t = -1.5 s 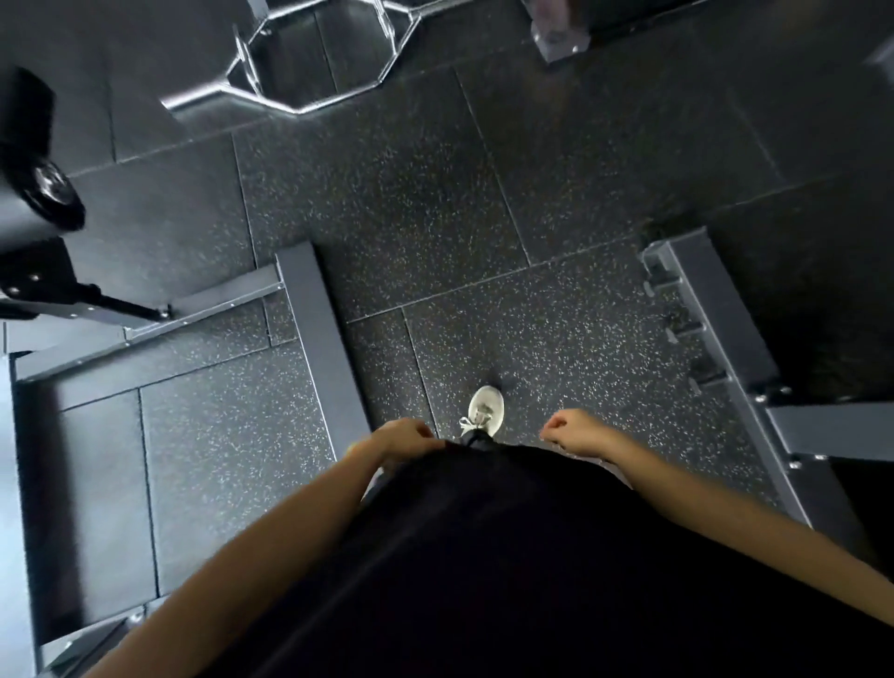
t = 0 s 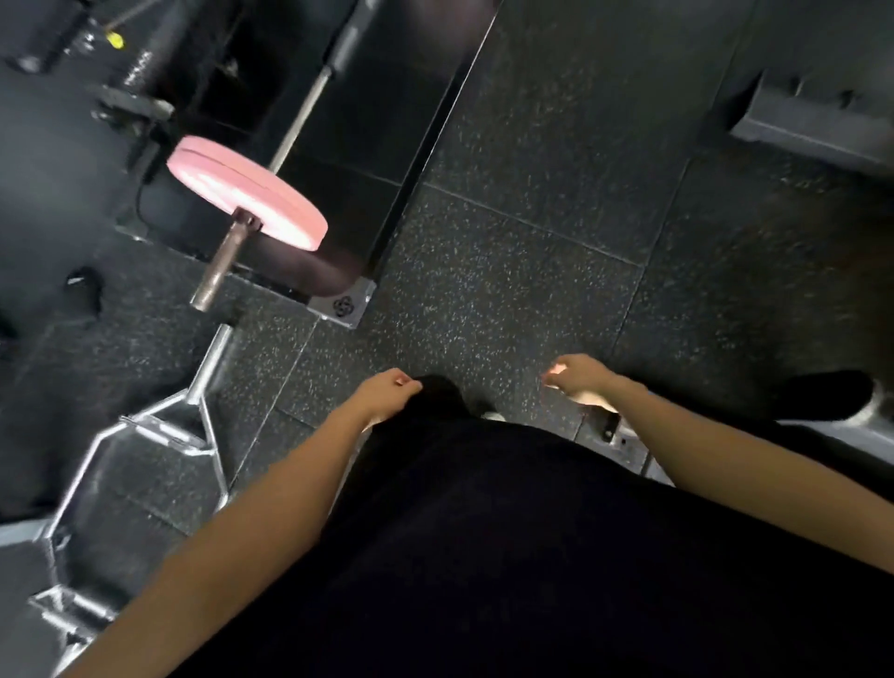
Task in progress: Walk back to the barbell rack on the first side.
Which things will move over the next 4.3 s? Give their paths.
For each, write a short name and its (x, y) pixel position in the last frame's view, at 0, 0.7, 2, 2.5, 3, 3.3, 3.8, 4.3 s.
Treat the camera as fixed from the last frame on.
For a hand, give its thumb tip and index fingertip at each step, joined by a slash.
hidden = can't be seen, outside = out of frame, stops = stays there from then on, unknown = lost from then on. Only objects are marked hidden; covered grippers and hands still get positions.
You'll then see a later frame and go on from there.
left hand: (423, 376)/(414, 381) (471, 30)/(458, 48) outside outside outside outside outside outside
right hand: (541, 369)/(547, 368) (574, 62)/(577, 79) outside outside outside outside outside outside

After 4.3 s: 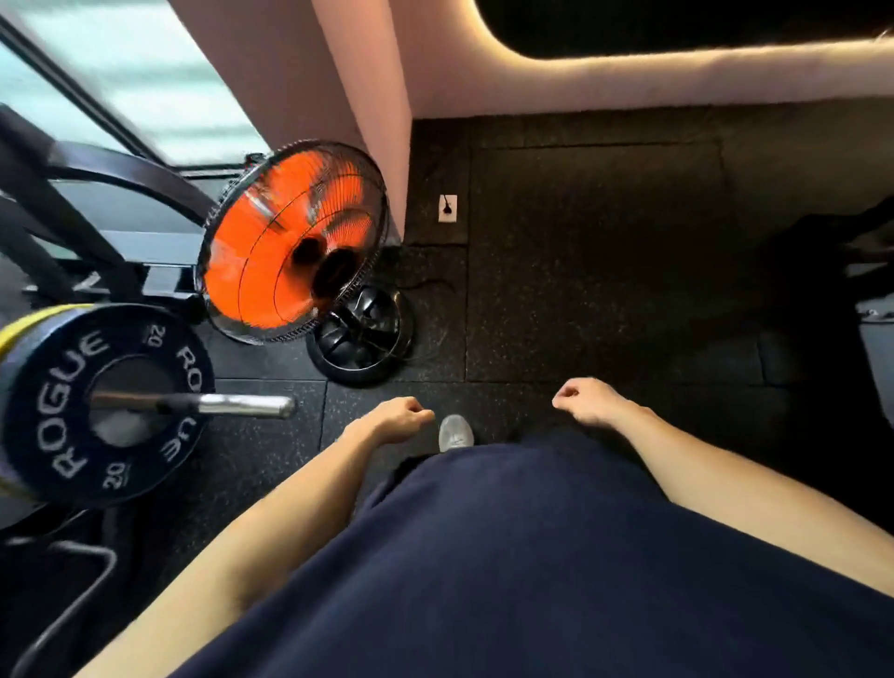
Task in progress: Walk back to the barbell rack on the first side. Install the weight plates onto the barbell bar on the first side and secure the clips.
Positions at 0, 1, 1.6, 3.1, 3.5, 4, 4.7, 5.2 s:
left hand: (432, 413)/(421, 417) (596, 138)/(583, 147) (700, 108)/(692, 118) unknown
right hand: (553, 399)/(552, 403) (662, 185)/(659, 195) (709, 191)/(704, 202) unknown

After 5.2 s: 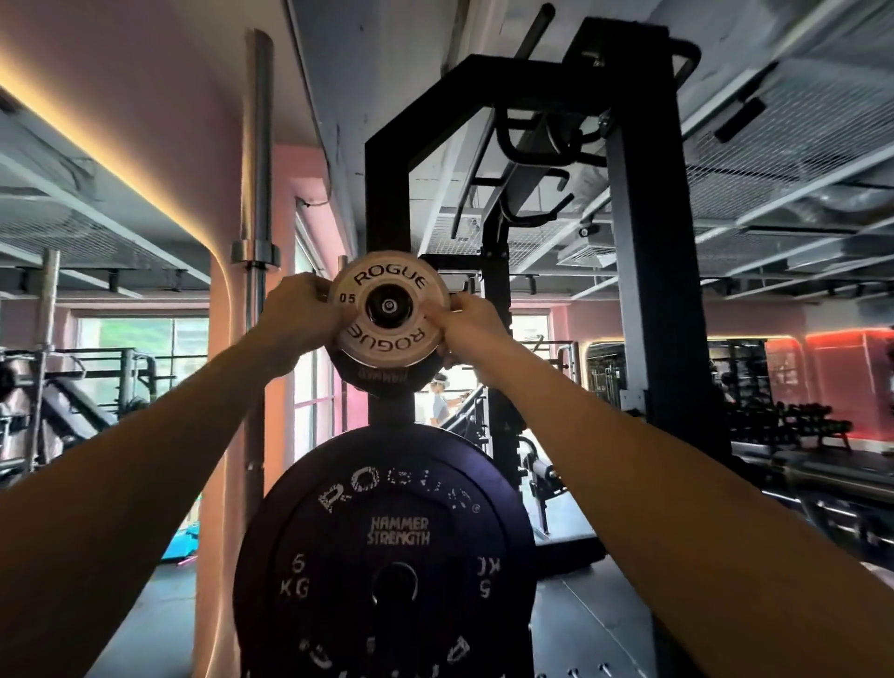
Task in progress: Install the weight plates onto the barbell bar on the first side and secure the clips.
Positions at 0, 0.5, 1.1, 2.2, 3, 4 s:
small white Rogue 0.5 kg weight plate: (390, 308) (559, 321) hidden hidden outside outside
left hand: (355, 319)/(343, 307) (403, 354)/(373, 321) unknown
right hand: (424, 305)/(430, 317) (532, 329)/(541, 341) unknown

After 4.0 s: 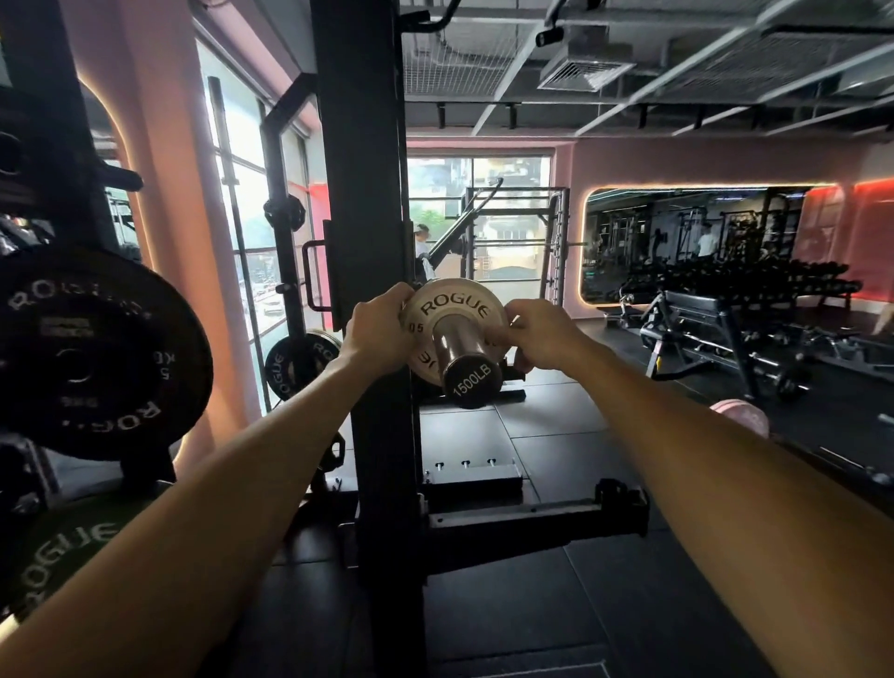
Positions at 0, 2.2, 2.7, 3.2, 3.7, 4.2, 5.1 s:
small white Rogue 0.5 kg weight plate: (455, 331) (439, 296) stops
black barbell collar clip: (617, 498) (617, 498) (617, 498) (620, 488) (613, 503) (616, 481) (612, 457)
left hand: (413, 325)/(421, 304) (539, 381)/(512, 362) (603, 417)/(588, 406) (623, 485)/(613, 476) (609, 508)/(605, 498) (606, 489)/(606, 479) (613, 404)/(559, 445)
right hand: (479, 329)/(499, 336) (573, 385)/(587, 369) (641, 422)/(651, 413) (644, 482)/(648, 477) (646, 502)/(632, 489) (651, 489)/(638, 470) (682, 438)/(668, 443)

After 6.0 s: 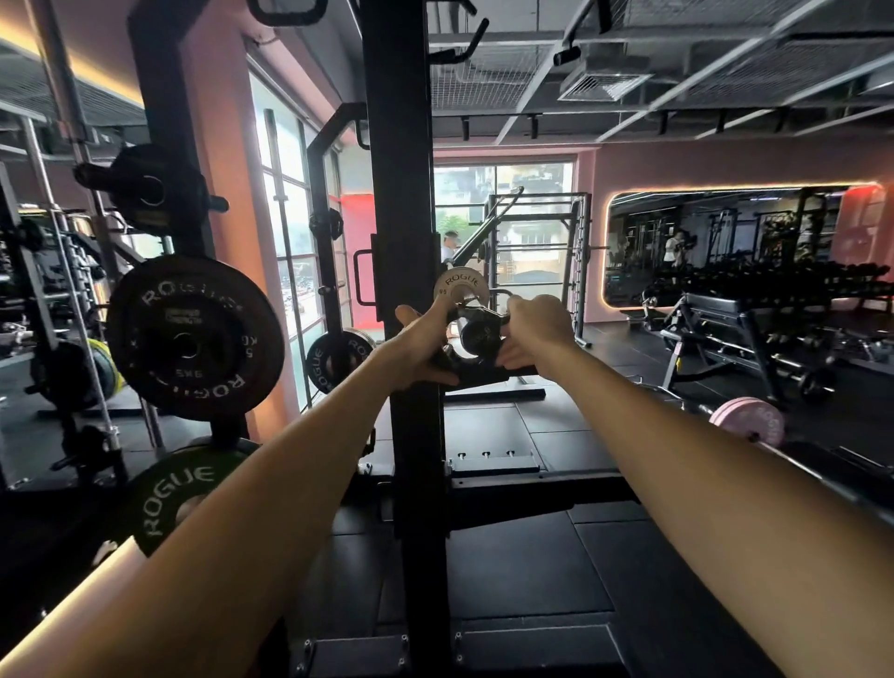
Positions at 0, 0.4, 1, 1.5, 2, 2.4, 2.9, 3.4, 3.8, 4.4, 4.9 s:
black barbell collar clip: (475, 343) (486, 342) (478, 325) (470, 299) (465, 287) (464, 285) (464, 286) (463, 286) (464, 285) (462, 287) (460, 296)
left hand: (469, 294)/(465, 328) (476, 305)/(478, 329) (471, 296)/(479, 316) (467, 282)/(460, 296) (458, 274)/(445, 283) (463, 272)/(445, 286) (462, 274)/(447, 284) (450, 270)/(449, 291) (467, 273)/(457, 291) (454, 277)/(446, 292) (452, 406)/(443, 415)
right hand: (510, 305)/(500, 338) (520, 304)/(512, 341) (498, 300)/(507, 323) (482, 294)/(494, 309) (474, 286)/(485, 298) (476, 277)/(472, 275) (480, 290)/(461, 270) (482, 288)/(485, 290) (468, 277)/(478, 292) (475, 284)/(479, 300) (487, 412)/(492, 416)

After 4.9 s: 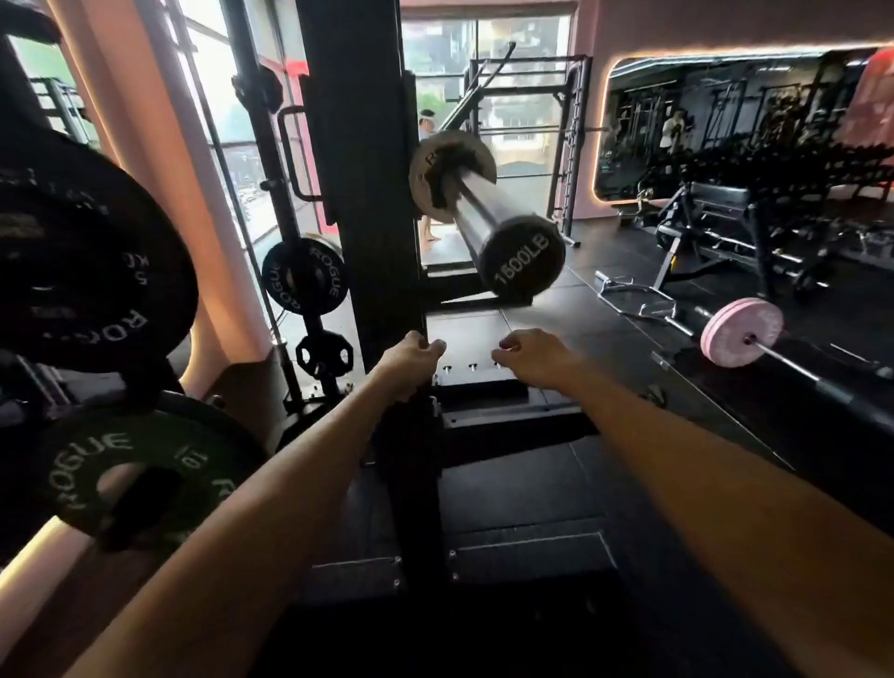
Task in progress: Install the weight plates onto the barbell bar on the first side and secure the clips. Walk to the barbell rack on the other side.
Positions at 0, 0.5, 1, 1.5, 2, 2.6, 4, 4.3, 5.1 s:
left hand: (447, 357)/(433, 368) outside outside outside (842, 603)/(819, 608) (757, 432)/(742, 439) (636, 285)/(631, 291) (615, 278)/(612, 284) (542, 255)/(539, 260)
right hand: (501, 368)/(506, 369) outside outside outside outside (826, 441)/(825, 448) (672, 281)/(672, 285) (640, 269)/(640, 273) (555, 246)/(555, 249)

